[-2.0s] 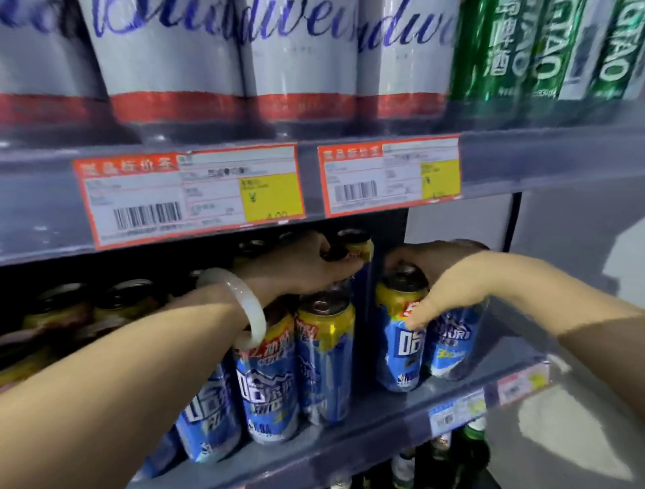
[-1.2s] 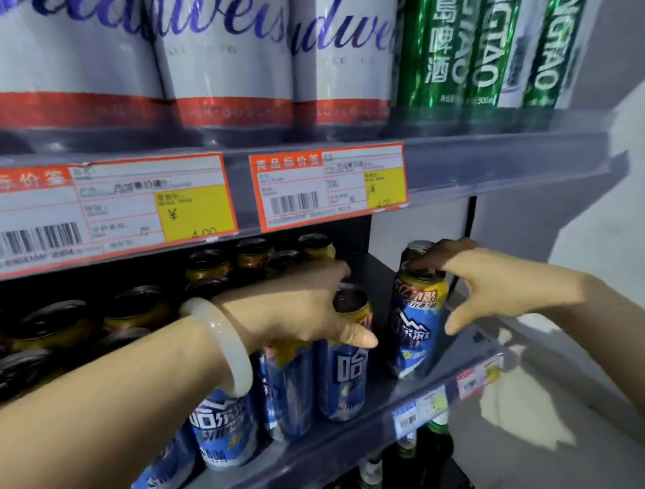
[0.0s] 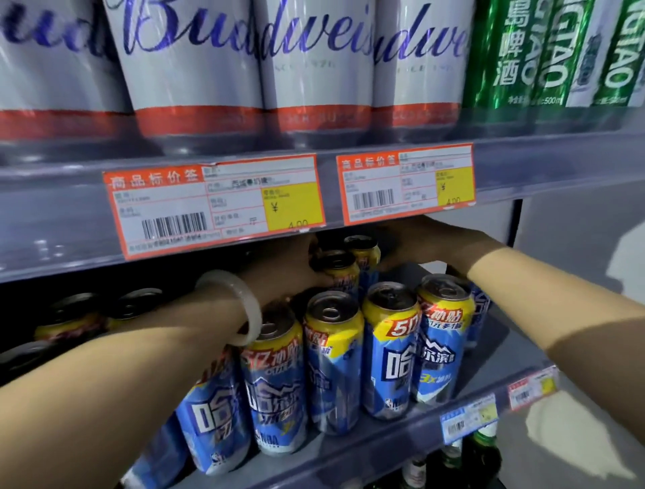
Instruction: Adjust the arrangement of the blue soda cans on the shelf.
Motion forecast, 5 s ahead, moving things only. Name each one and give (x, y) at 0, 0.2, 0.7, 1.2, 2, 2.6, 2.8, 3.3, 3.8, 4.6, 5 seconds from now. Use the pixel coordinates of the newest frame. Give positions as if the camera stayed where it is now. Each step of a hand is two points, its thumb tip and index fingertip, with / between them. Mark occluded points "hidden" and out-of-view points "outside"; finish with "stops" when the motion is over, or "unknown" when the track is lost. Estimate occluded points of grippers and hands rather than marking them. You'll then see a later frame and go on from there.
blue and yellow can: (477, 311) (477, 311) (477, 311) (477, 311) (477, 311) (477, 311) (477, 311) (477, 311) (477, 311) (485, 321) (474, 325)
blue and yellow can: (363, 256) (362, 251) (389, 267) (368, 272) stops
blue and yellow can: hidden hidden hidden hidden (305, 254) (304, 255) (305, 256) (410, 239) (432, 263) stops
blue and yellow can: hidden hidden hidden hidden hidden (266, 259) (268, 258) (338, 241) (397, 250) (398, 266) (398, 258)
left hand: (339, 280)/(333, 253) (357, 286)/(351, 233) (354, 293)/(336, 267) (350, 284)/(329, 275) (281, 270)/(284, 235) (280, 269)/(279, 256) (282, 270)/(279, 257) (356, 234)/(346, 216) (417, 243)/(389, 229) (412, 250)/(390, 252) (410, 262)/(391, 259)
right hand: (370, 277)/(354, 235) (359, 283)/(344, 242) (398, 293)/(375, 267) (377, 289)/(353, 259) (319, 265)/(313, 254) (305, 275)/(296, 252) (302, 279)/(296, 254) (407, 244)/(398, 206) (438, 285)/(418, 259) (486, 317)/(464, 260) (457, 258)/(455, 226)

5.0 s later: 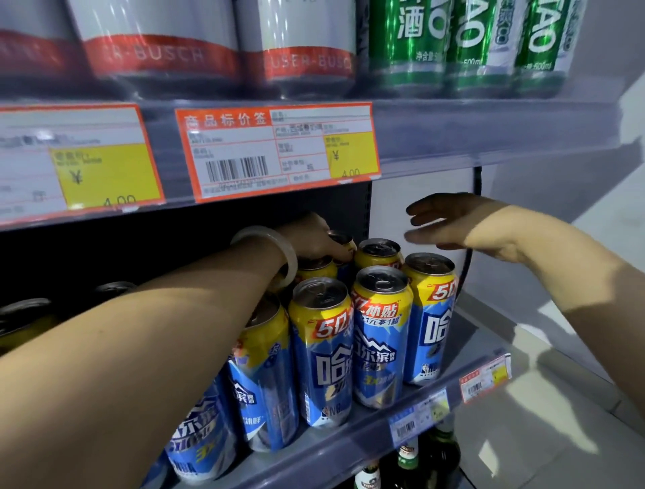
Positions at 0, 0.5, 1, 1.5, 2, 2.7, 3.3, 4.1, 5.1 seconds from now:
blue and yellow can: outside outside outside outside outside (19, 444) (26, 440) (16, 459) outside
blue and yellow can: (379, 254) (382, 251) (396, 249) (401, 248) stops
blue and yellow can: (342, 251) (346, 254) (360, 263) (360, 259) (360, 259) hidden hidden hidden hidden
left hand: (354, 255)/(337, 252) (361, 252)/(338, 243) (384, 260)/(357, 252) (365, 236)/(319, 244) (334, 340)/(315, 246) outside outside outside outside
right hand: (397, 247)/(399, 214) (375, 266)/(382, 252) (388, 261)/(386, 247) (430, 297)/(438, 249) (376, 379)/(450, 289) (105, 415)/(114, 325) outside/(36, 334) outside outside

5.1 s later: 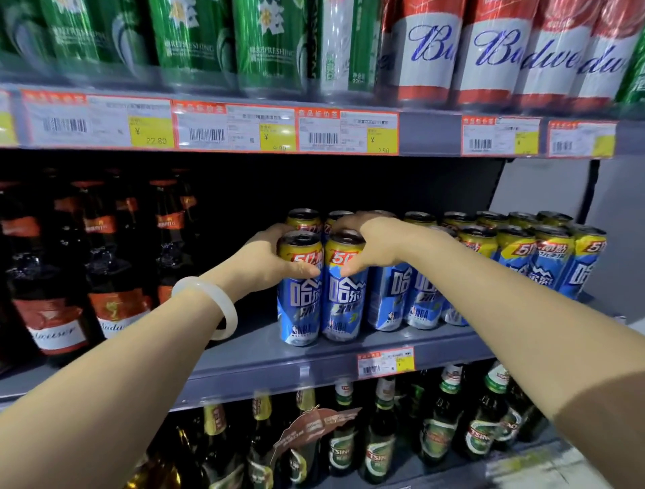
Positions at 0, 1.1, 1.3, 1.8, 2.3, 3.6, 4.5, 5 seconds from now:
blue and yellow can: (512, 257) (512, 257) (512, 257) (512, 257) (512, 257) (511, 276) (505, 281) (505, 281)
blue and yellow can: (549, 260) (549, 260) (549, 260) (549, 260) (549, 260) (552, 275) stops
blue and yellow can: (469, 272) (469, 272) (469, 272) (469, 272) (469, 278) (486, 291) stops
blue and yellow can: (425, 292) (427, 280) (425, 278) (425, 281) (423, 288) (431, 311) stops
blue and yellow can: (389, 287) (388, 284) (389, 284) (392, 284) (404, 242) stops
blue and yellow can: (300, 288) (305, 306) (305, 306) (305, 306) (305, 306) (305, 306) (305, 306) hidden
left hand: (319, 271)/(303, 232) (399, 267)/(385, 230) (396, 266)/(384, 228) (403, 270)/(392, 229) (459, 261)/(438, 233) (544, 250)/(513, 231) (567, 246)/(546, 222) (568, 246)/(542, 232)
right hand: (337, 271)/(329, 220) (422, 263)/(423, 222) (427, 262)/(423, 217) (440, 262)/(425, 213) (471, 249)/(461, 224) (541, 248)/(531, 211) (589, 252)/(571, 216) (567, 255)/(566, 232)

